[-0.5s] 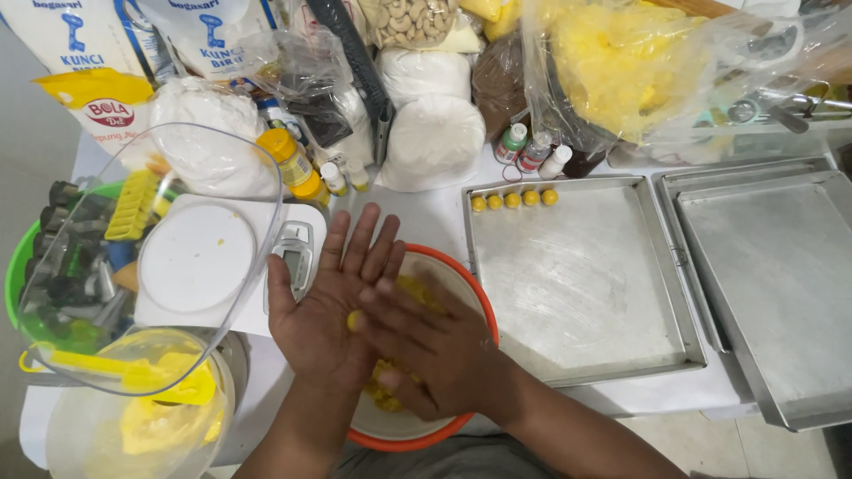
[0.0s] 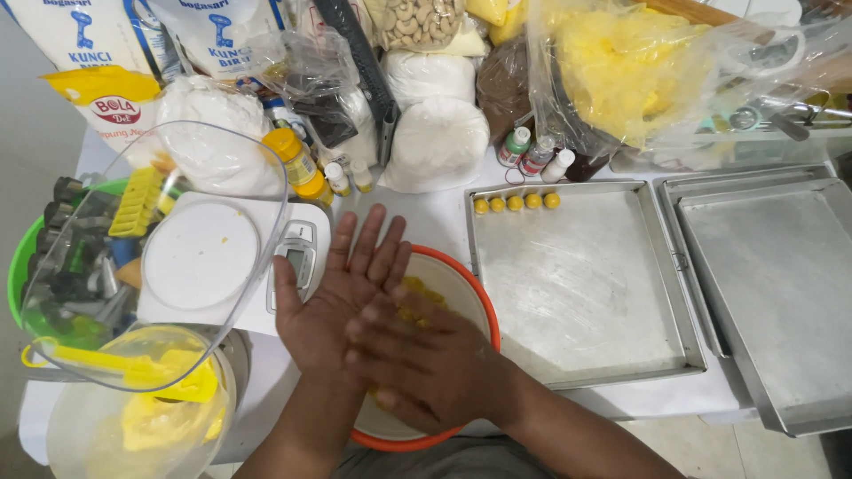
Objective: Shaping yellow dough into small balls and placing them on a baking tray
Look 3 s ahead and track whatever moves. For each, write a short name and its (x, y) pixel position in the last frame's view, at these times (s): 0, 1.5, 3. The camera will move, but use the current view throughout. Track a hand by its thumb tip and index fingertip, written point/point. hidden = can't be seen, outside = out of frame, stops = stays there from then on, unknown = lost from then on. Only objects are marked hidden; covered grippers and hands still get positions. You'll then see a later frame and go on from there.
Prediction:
left hand: (279, 256)/(351, 218) (340, 254)/(396, 225) (344, 253)/(429, 235)
right hand: (383, 392)/(345, 358) (373, 400)/(340, 346) (370, 412)/(339, 358)

